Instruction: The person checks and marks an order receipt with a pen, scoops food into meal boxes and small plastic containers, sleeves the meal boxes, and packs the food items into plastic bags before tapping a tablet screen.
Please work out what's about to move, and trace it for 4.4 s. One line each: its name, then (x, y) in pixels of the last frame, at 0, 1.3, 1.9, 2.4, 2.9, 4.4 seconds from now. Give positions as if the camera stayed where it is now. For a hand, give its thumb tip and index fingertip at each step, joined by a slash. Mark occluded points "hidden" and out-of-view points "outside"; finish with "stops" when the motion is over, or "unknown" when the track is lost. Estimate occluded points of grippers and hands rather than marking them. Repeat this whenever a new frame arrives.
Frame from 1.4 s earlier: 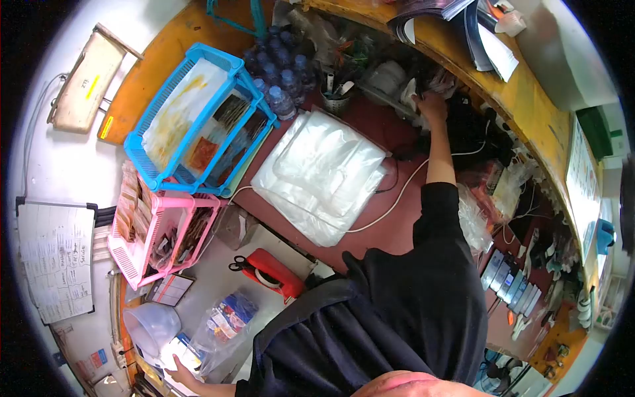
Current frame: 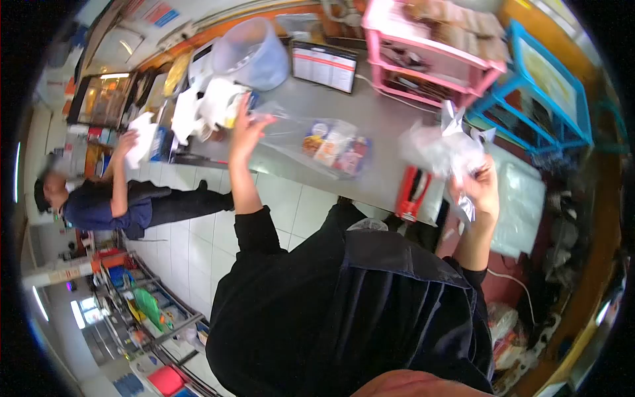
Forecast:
clear plastic bag with blue meal box: (332, 147) (332, 147) (321, 135) (347, 152) (341, 154) (259, 107)
left hand: (270, 118)/(246, 95) (258, 115)/(249, 83) (231, 135)/(245, 84) (324, 153)/(327, 132) (336, 135)/(331, 141) (178, 68)/(190, 77)
right hand: (455, 172)/(446, 164) (515, 202)/(525, 185) (346, 135)/(361, 100) (338, 152)/(337, 142) (332, 146)/(328, 133) (240, 193)/(268, 113)

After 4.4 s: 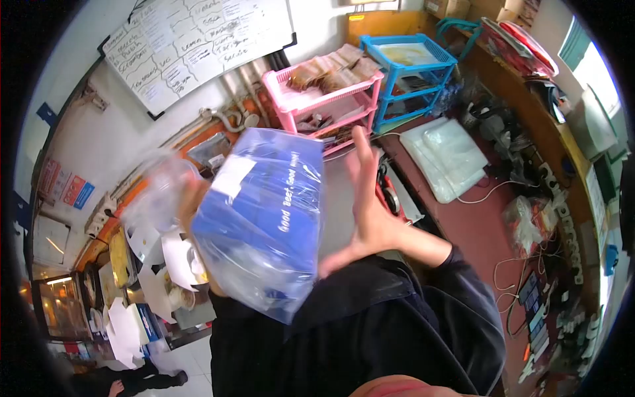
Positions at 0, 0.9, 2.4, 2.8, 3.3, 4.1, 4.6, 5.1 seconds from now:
clear plastic bag with blue meal box: (260, 218) (299, 229) (277, 234) (277, 234) (279, 232) (277, 236) stops
left hand: (183, 195)/(204, 200) (277, 220)/(282, 227) (269, 236)/(272, 230) (274, 237)/(275, 227) (273, 233)/(276, 230) (276, 243)/(276, 236) (275, 241)/(277, 240) (276, 240)/(272, 233)
right hand: (330, 274)/(355, 158) (376, 154)/(377, 153) (283, 233)/(286, 231) (285, 231)/(286, 225) (276, 246)/(269, 238) (283, 236)/(283, 236) (282, 233)/(282, 233) (282, 242)/(281, 245)

